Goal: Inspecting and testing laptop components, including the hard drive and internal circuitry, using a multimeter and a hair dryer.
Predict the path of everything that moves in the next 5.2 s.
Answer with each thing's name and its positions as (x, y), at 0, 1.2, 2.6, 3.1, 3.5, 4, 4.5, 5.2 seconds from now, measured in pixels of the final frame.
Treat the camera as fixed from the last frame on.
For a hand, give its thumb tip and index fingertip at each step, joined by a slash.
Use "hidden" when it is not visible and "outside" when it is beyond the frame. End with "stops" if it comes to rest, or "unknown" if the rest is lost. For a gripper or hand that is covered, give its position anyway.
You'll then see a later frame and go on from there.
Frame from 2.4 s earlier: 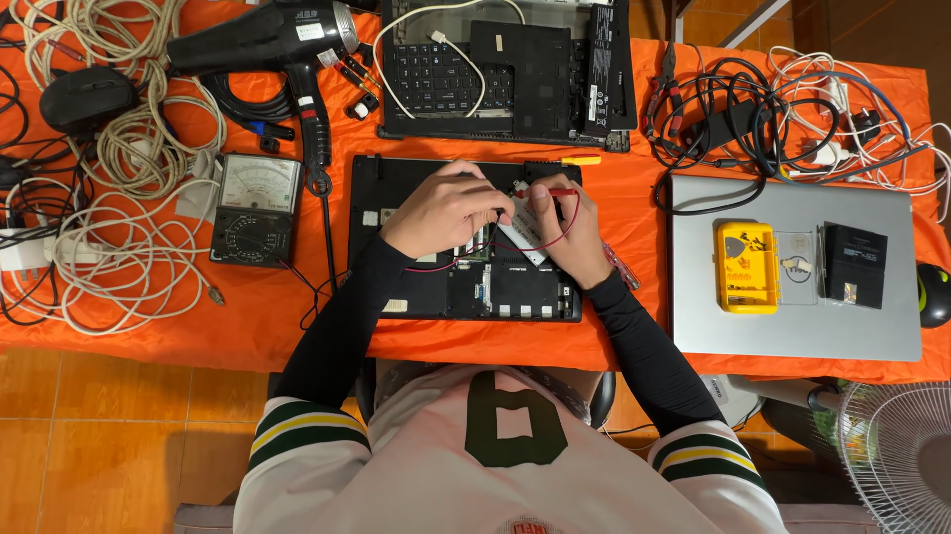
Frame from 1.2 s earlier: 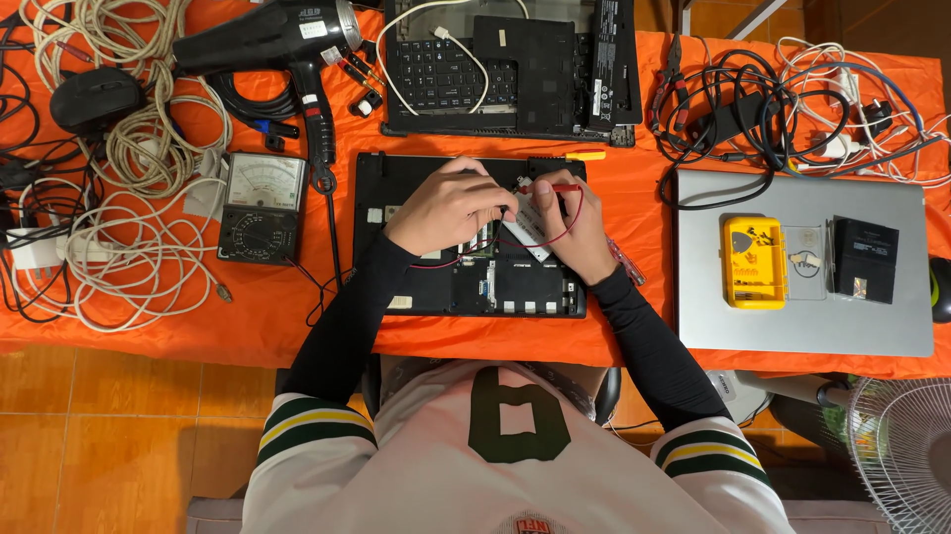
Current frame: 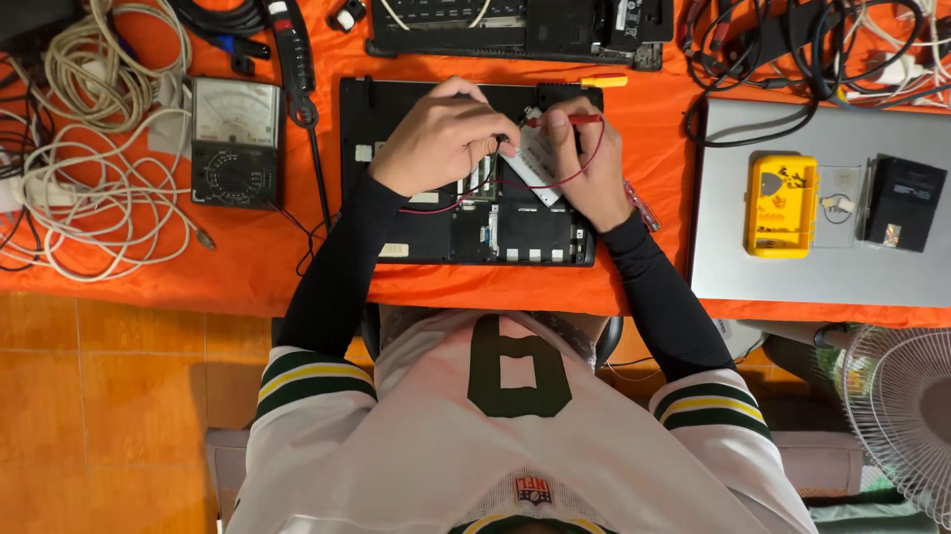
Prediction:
silver 2.5-inch drive with white label: (541, 165) (541, 165) (541, 165) (541, 165) (541, 165) (532, 157) (545, 137) (548, 136)
red multimeter probe: (575, 119) (563, 121) (575, 128) (563, 142) (576, 120) (556, 122) (568, 127) (638, 184)
black multimeter probe: (501, 139) (487, 134) (495, 134) (506, 131) (455, 117) hidden hidden (506, 129)
left hand: (509, 143)/(513, 143) (497, 139)/(497, 141) (498, 141)/(511, 138) (496, 134)/(523, 128) (490, 115)/(494, 89) (369, 39)/(366, 42) (409, 48)/(388, 64) (520, 157)/(528, 138)
right hand: (555, 114)/(550, 124) (542, 115)/(541, 124) (558, 122)/(552, 130) (547, 147)/(547, 129) (571, 122)/(565, 108) (526, 193)/(557, 116) (548, 174)/(566, 119) (625, 177)/(618, 168)

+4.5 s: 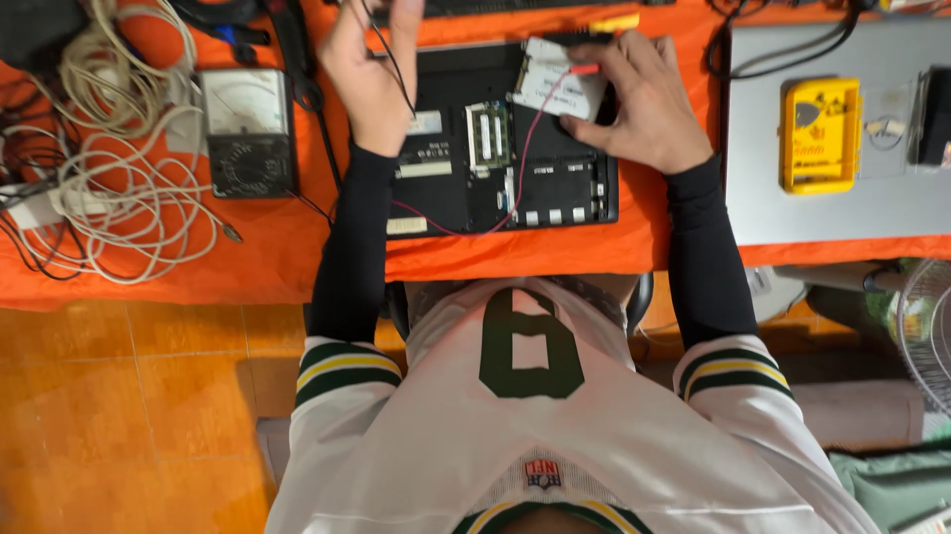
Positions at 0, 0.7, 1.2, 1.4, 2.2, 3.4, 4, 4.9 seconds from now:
red multimeter probe: (585, 68) (665, 122) (572, 209) (554, 226) (538, 225) (532, 245) stops
black multimeter probe: hidden (518, 76) (528, 132) (526, 146) (526, 153) (538, 161) (536, 158) (521, 153)
left hand: outside/(387, 19) (534, 106)/(542, 85) (535, 156)/(529, 148) (527, 166)/(528, 164) (530, 181)/(525, 173) (539, 187)/(537, 181) (539, 183)/(538, 179) (527, 182)/(523, 173)
right hand: (567, 123)/(583, 60) (651, 115)/(642, 107) (562, 203)/(558, 201) (541, 222)/(535, 219) (530, 226)/(522, 223) (524, 250)/(521, 244) (524, 247)/(522, 243) (518, 243)/(515, 238)

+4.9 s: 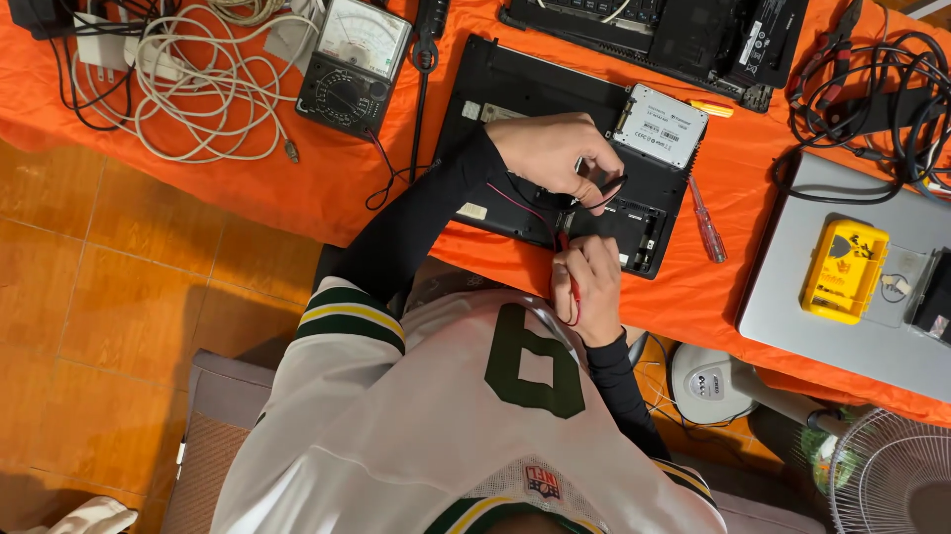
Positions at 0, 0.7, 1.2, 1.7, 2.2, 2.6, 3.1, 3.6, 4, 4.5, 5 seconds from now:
black multimeter probe: (606, 188) (598, 182) (591, 187) (585, 188) (585, 186) (586, 183) (582, 181) (584, 192) stops
left hand: (601, 216)/(598, 207) (591, 206)/(587, 196) (583, 207)/(581, 200) (577, 217)/(574, 199) (577, 207)/(574, 198) (579, 204)/(574, 197) (578, 202)/(580, 194) (581, 220)/(580, 209) stops

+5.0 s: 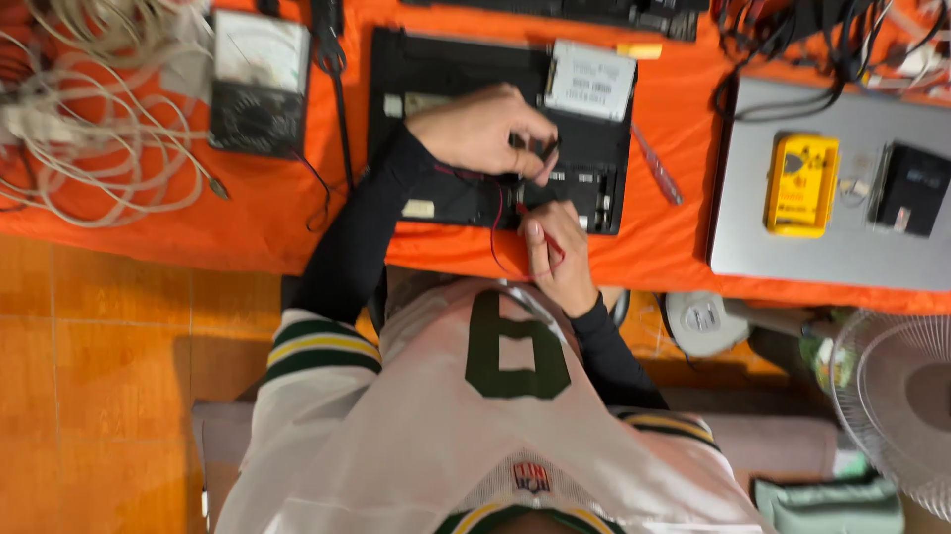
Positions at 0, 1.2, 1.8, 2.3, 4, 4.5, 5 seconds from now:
red multimeter probe: (542, 233) (536, 231) (537, 233) (533, 235) (638, 261) (645, 265) (583, 224)
left hand: (540, 179)/(544, 174) (537, 178)/(532, 165) (534, 164)/(532, 157) (536, 163)/(532, 154) unknown
right hand: (531, 218)/(528, 230) (523, 219)/(521, 228) (523, 221)/(521, 231) (519, 222)/(518, 232) (478, 287)/(478, 291) (464, 273)/(465, 277) (571, 213)/(567, 219)

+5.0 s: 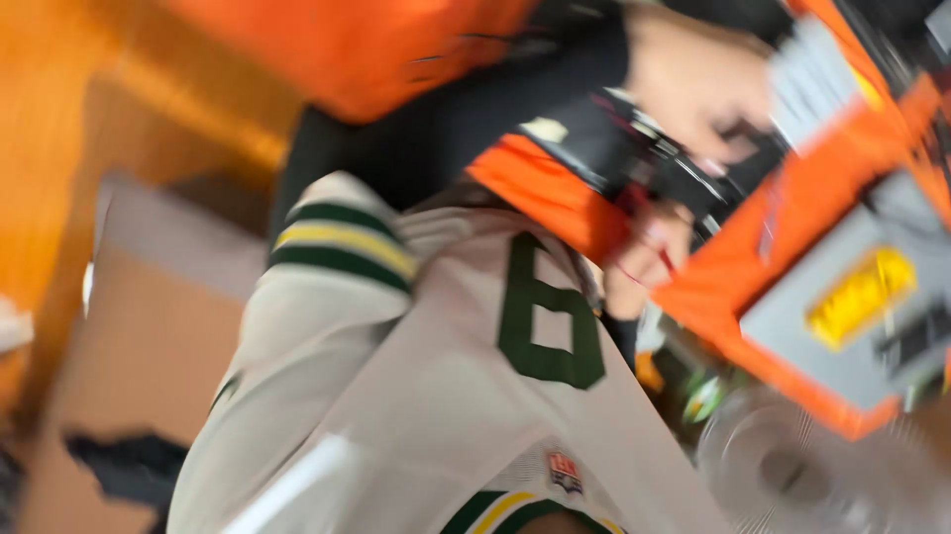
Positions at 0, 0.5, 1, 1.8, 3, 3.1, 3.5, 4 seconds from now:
red multimeter probe: (654, 240) (665, 235) (667, 224) (673, 227) (669, 234) (682, 259) outside outside
black multimeter probe: hidden (754, 147) (769, 135) (777, 139) (705, 279) (698, 278) (619, 20) outside
right hand: (652, 224)/(642, 226) (668, 215)/(651, 218) (669, 204)/(660, 211) (673, 211)/(665, 215) (659, 215)/(687, 208) (662, 221)/(698, 208) (688, 233)/(717, 211) (687, 236)/(712, 214)

